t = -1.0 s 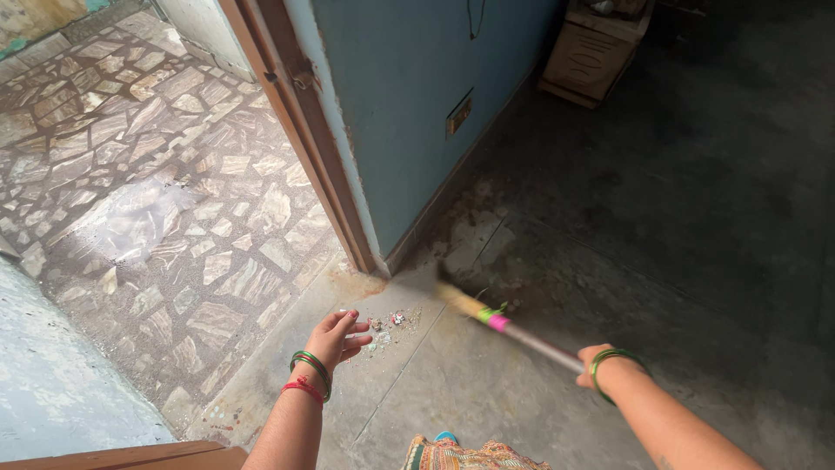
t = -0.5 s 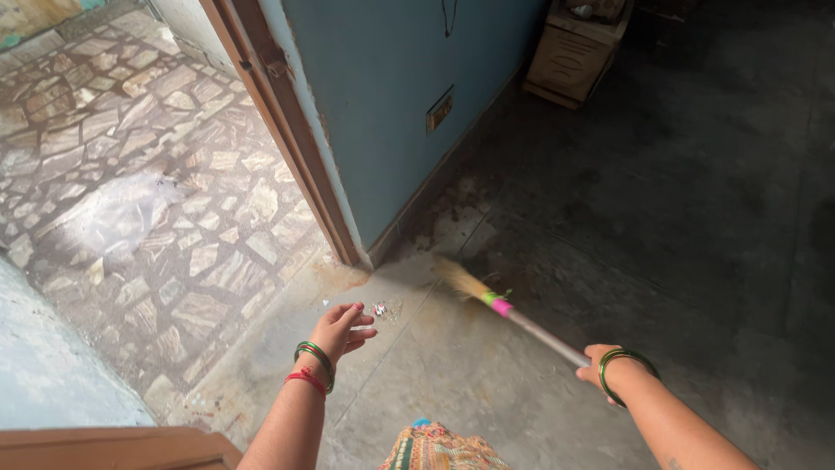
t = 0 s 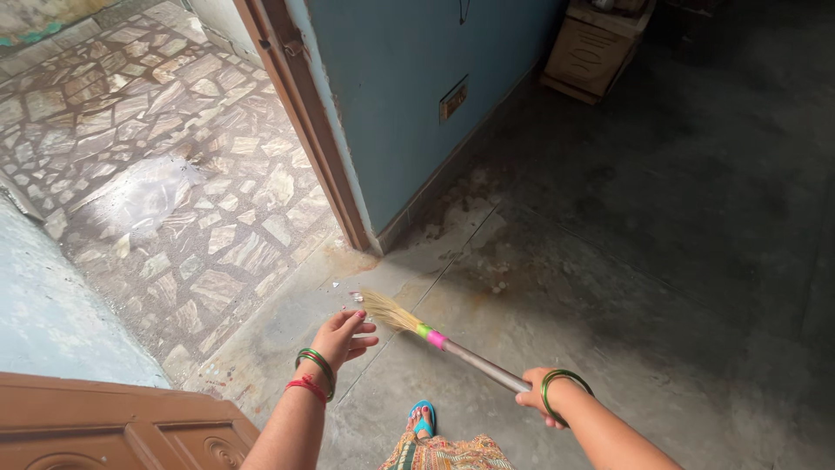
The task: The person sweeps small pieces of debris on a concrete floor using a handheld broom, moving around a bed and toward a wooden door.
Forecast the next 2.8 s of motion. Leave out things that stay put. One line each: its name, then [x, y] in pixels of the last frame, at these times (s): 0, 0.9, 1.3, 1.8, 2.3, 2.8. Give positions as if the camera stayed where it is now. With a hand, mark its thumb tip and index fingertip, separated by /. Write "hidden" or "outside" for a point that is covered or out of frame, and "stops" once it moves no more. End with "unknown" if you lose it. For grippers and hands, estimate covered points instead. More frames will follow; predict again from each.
grass broom with metal and pink handle: [453, 347] [477, 377] [564, 371] [539, 434] [547, 403] [557, 404]
small pile of debris: [352, 295] [357, 333] stops
left hand: [360, 312]/[365, 313] [368, 350]/[370, 347] [386, 358]/[388, 355] [402, 364]/[402, 362] [407, 371]/[406, 369] [413, 364]/[413, 361]
right hand: [522, 398]/[525, 392] [563, 434]/[563, 425] [633, 447]/[638, 423] outside/[620, 452] [622, 447]/[615, 423] [635, 449]/[631, 423]

